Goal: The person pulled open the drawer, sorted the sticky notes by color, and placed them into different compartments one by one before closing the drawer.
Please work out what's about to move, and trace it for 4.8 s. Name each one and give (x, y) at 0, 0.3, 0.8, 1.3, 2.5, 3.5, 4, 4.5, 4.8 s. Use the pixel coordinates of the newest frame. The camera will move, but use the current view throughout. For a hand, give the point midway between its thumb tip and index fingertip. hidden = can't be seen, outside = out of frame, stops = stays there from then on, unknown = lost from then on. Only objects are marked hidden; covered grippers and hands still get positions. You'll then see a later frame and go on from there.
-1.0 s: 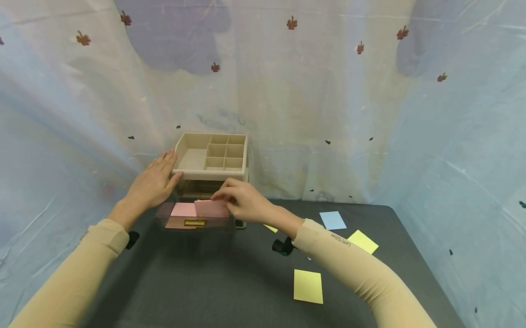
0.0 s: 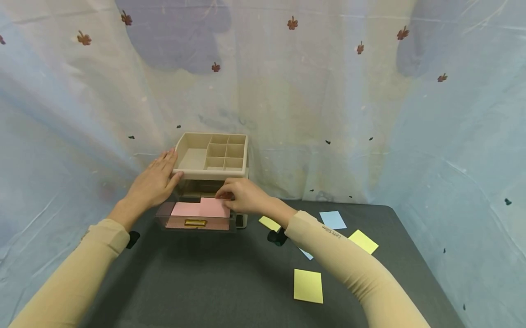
right hand: (215, 201) (216, 201) (215, 203) (214, 203) (232, 193) (301, 204) (331, 226) (347, 249) (351, 259)

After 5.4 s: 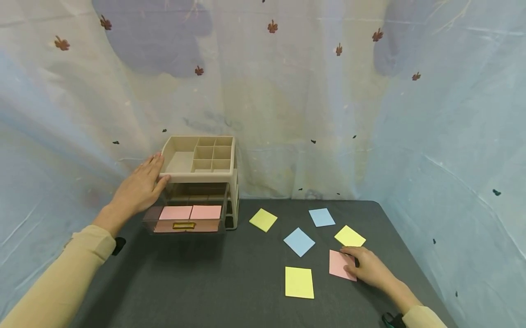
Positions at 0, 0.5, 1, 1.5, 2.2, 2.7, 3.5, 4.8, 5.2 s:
pink sticky note pad: (342, 265) (341, 265) (342, 265) (343, 266) (344, 268) (334, 259) (314, 236) (267, 210) (248, 207)
right hand: (340, 259) (338, 261) (338, 260) (340, 256) (340, 259) (332, 250) (317, 228) (272, 203) (251, 199)

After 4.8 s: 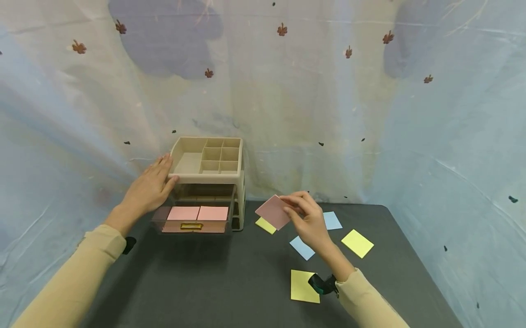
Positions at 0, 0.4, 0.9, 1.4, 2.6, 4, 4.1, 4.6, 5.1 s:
pink sticky note pad: (274, 212) (254, 208) (229, 203) (210, 200) (200, 212) stops
right hand: (278, 205) (257, 200) (231, 194) (208, 191) (191, 207) (192, 207) (192, 206) (194, 201) (195, 213)

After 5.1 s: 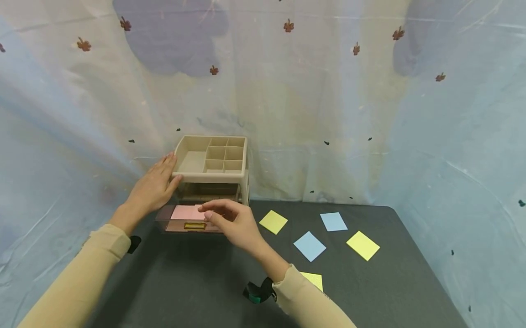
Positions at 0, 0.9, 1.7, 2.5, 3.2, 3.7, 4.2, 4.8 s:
pink sticky note pad: (222, 213) (222, 213) (222, 213) (227, 211) (227, 206) (228, 200) (229, 195) hidden
pink sticky note pad: (203, 214) (203, 214) (203, 214) (208, 211) (209, 205) (210, 200) (212, 194) hidden
clear drawer with gold handle: (197, 220) (197, 220) (197, 220) (198, 217) (198, 213) (201, 207) (203, 202) (206, 195)
right hand: (199, 212) (186, 243) (187, 232) (187, 229) (187, 222) (191, 215) (194, 209) (197, 201)

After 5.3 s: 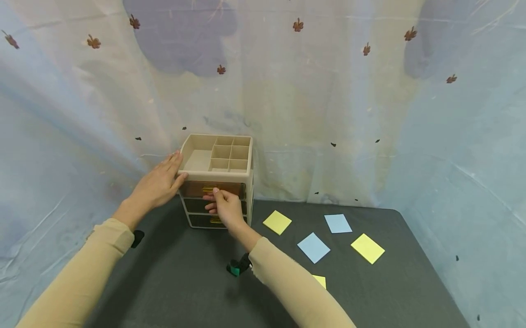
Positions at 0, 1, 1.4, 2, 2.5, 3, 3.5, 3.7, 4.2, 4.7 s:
clear drawer with gold handle: (204, 207) (204, 207) (204, 207) (204, 207) (215, 206) (215, 206) (213, 210) (212, 212) (211, 217) (209, 224)
right hand: (205, 192) (203, 203) (205, 213) (213, 210) (214, 208) (212, 209) (211, 214) (210, 217) (207, 225) (204, 234)

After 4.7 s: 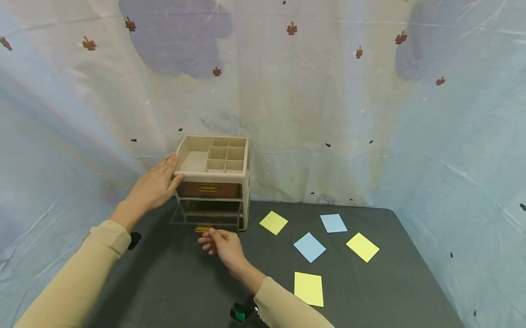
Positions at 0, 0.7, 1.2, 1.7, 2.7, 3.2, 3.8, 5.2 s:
right hand: (201, 234) (197, 245) (197, 248) (202, 252) (247, 254) (286, 256) (304, 271) (303, 282)

